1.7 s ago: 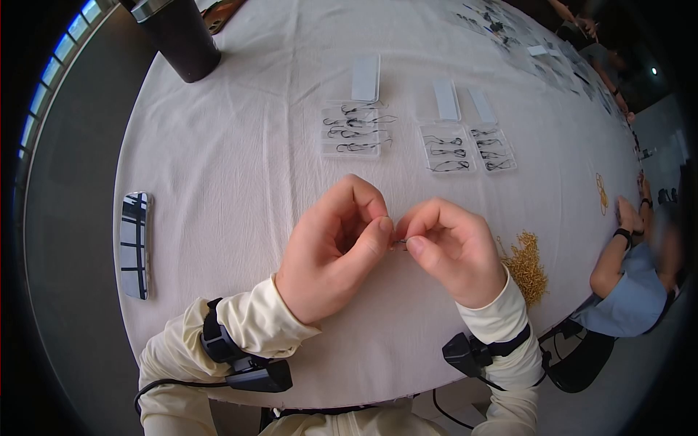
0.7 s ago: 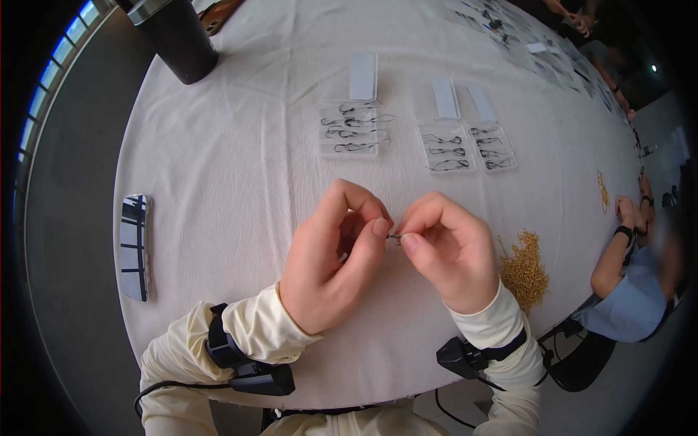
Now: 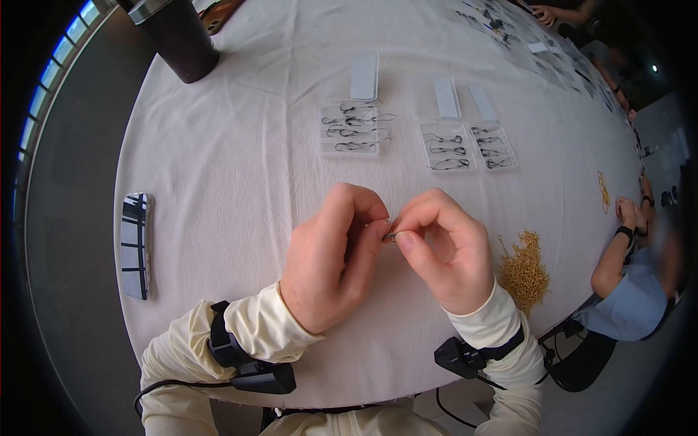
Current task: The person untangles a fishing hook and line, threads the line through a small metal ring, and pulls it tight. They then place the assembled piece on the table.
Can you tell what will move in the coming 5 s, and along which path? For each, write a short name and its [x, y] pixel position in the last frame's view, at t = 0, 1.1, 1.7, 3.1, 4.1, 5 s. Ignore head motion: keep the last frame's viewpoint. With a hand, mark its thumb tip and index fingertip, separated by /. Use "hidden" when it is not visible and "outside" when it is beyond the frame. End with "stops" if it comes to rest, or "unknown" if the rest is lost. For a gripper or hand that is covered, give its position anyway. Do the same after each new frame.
left hand: [373, 225]/[372, 215] [374, 237]/[381, 225] [374, 244]/[384, 234] [376, 238]/[382, 231] [374, 237]/[372, 232] [379, 214]/[381, 218]
right hand: [399, 236]/[403, 234] [401, 237]/[406, 235] [404, 239]/[409, 236] [405, 238]/[409, 229] [410, 239]/[420, 234] [403, 234]/[401, 229]

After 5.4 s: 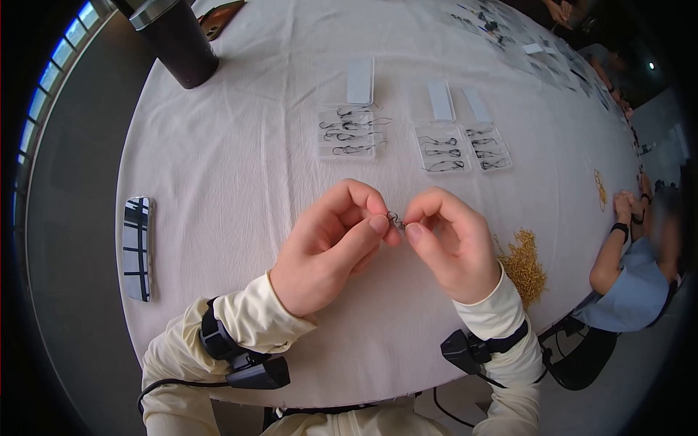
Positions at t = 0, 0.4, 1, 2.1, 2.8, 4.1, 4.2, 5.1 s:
fishing hook rig with gold swivel: [395, 220] [397, 226] [398, 234] [403, 239] [386, 226] [395, 222] [395, 223] [410, 234]
left hand: [379, 216]/[381, 216] [385, 221]/[384, 220] [380, 233]/[379, 226] [387, 243]/[387, 235] [381, 221]/[382, 218] [377, 223]/[376, 214] [375, 220]/[373, 211] [376, 214]/[397, 232]
right hand: [407, 229]/[407, 224] [410, 231]/[410, 226] [409, 244]/[407, 229] [411, 236]/[405, 235] [388, 251]/[395, 243] [420, 230]/[417, 237] [422, 230]/[419, 237] [441, 235]/[440, 238]

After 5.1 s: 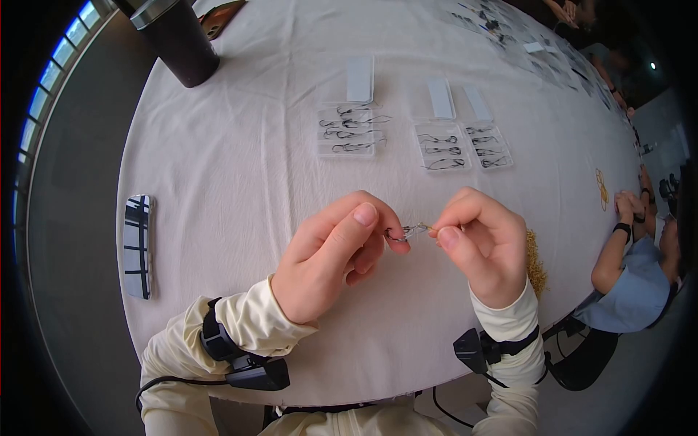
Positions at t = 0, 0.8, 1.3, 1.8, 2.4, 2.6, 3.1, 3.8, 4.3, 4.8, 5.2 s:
fishing hook rig with gold swivel: [409, 230] [411, 231] [412, 231] [419, 240] [414, 245] [416, 246] [418, 243] [418, 240] [420, 232] [423, 231] [415, 234]
left hand: [374, 209]/[396, 228] [393, 241]/[392, 227] [394, 241]/[394, 236] [396, 255]/[398, 249] [397, 257]/[393, 244] [400, 255]/[393, 245] [394, 266]/[409, 251] [399, 263]/[402, 242] [396, 253]/[389, 250] [394, 259]/[387, 256] [395, 258]/[391, 251]
right hand: [440, 231]/[439, 235] [441, 233]/[442, 232] [445, 227]/[448, 229] [444, 226]/[444, 233] [432, 237]/[434, 242] [430, 239]/[431, 243] [450, 221]/[444, 231] [456, 219]/[449, 226] [461, 211]/[453, 219] [461, 210]/[459, 215] [447, 222]/[443, 218]

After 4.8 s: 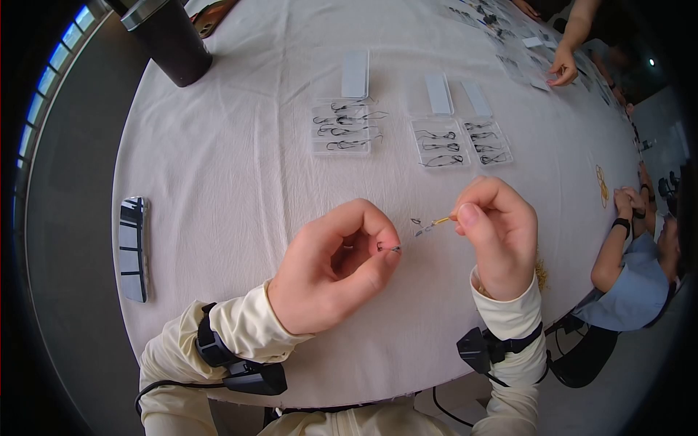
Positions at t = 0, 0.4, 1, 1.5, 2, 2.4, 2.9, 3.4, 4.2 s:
fishing hook rig with gold swivel: [420, 231] [412, 234] [402, 247] [407, 240] [401, 242] [408, 240] [408, 249] [408, 237] [413, 240]
left hand: [390, 260]/[382, 257] [391, 259]/[387, 252] [379, 251]/[384, 251] [383, 241]/[386, 240] [384, 249]/[387, 242] [391, 262]/[387, 253] [392, 259]/[392, 256] [383, 253]/[390, 243] [389, 256]/[403, 237]
right hand: [459, 209]/[457, 214] [445, 222]/[441, 217] [412, 255]/[410, 233] [422, 243]/[421, 233] [417, 240]/[418, 232] [419, 245]/[427, 238] [417, 251]/[421, 246] [423, 237]/[424, 234] [433, 237]/[428, 232]

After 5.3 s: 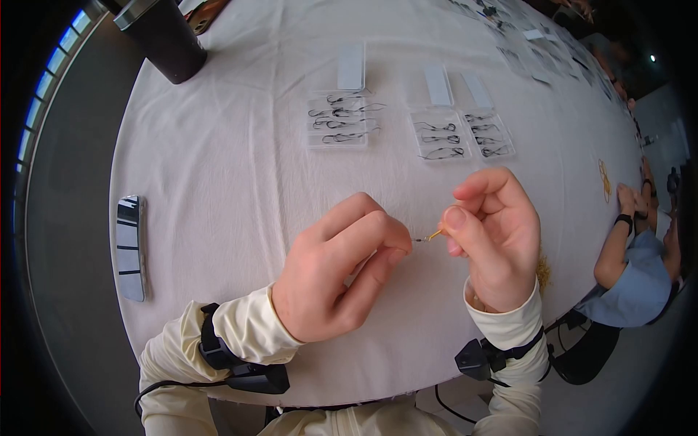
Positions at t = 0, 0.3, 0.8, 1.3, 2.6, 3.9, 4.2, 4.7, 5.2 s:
fishing hook rig with gold swivel: [420, 239] [427, 240] [433, 265] [447, 278] [461, 307] [475, 300] [485, 313] [473, 347] [468, 351]
left hand: [384, 251]/[396, 250] [376, 255]/[405, 247] [370, 279]/[426, 274] [413, 300]/[430, 288] [437, 322]/[428, 322] [437, 305]/[445, 301] [435, 326]/[437, 316] [440, 360]/[439, 351] [440, 360]/[438, 348]
right hand: [445, 213]/[456, 192] [451, 208]/[466, 188] [462, 232]/[479, 206] [480, 239]/[493, 209] [502, 284]/[542, 236] [511, 282]/[553, 229] [518, 289]/[555, 232] [503, 312]/[522, 239] [495, 323]/[520, 247]

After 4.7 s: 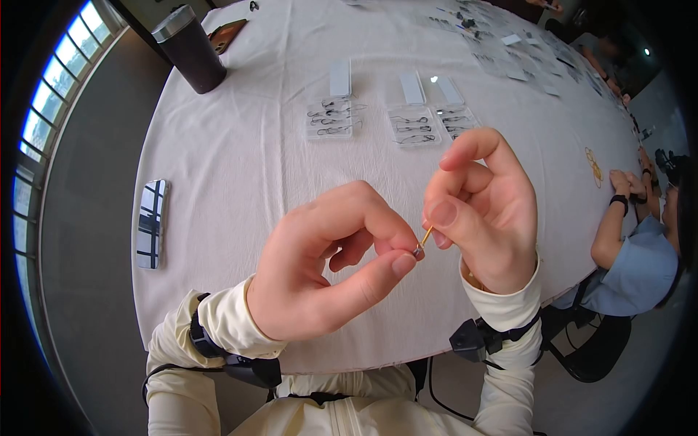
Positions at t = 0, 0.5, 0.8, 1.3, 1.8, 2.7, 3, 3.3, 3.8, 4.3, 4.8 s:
fishing hook rig with gold swivel: [420, 247] [415, 250] [414, 251] [414, 251] [420, 228] [422, 224] [422, 226] [421, 223] [378, 223] [384, 204] [385, 203]
left hand: [394, 266]/[394, 259] [395, 267]/[391, 254] [391, 261]/[388, 252] [390, 264]/[389, 253] [390, 248]/[392, 241] [391, 258]/[408, 243] [389, 249]/[409, 243] [390, 250]/[409, 246] [321, 261]/[337, 242] [329, 265]/[361, 231] [329, 269]/[368, 229]
right hand: [429, 196]/[445, 153] [424, 206]/[444, 158] [424, 205]/[444, 158] [419, 206]/[440, 160] [433, 188]/[451, 148] [439, 178]/[453, 142] [439, 175]/[455, 141] [436, 171]/[451, 142] [375, 184]/[389, 174] [400, 207]/[407, 186] [387, 245]/[392, 227]

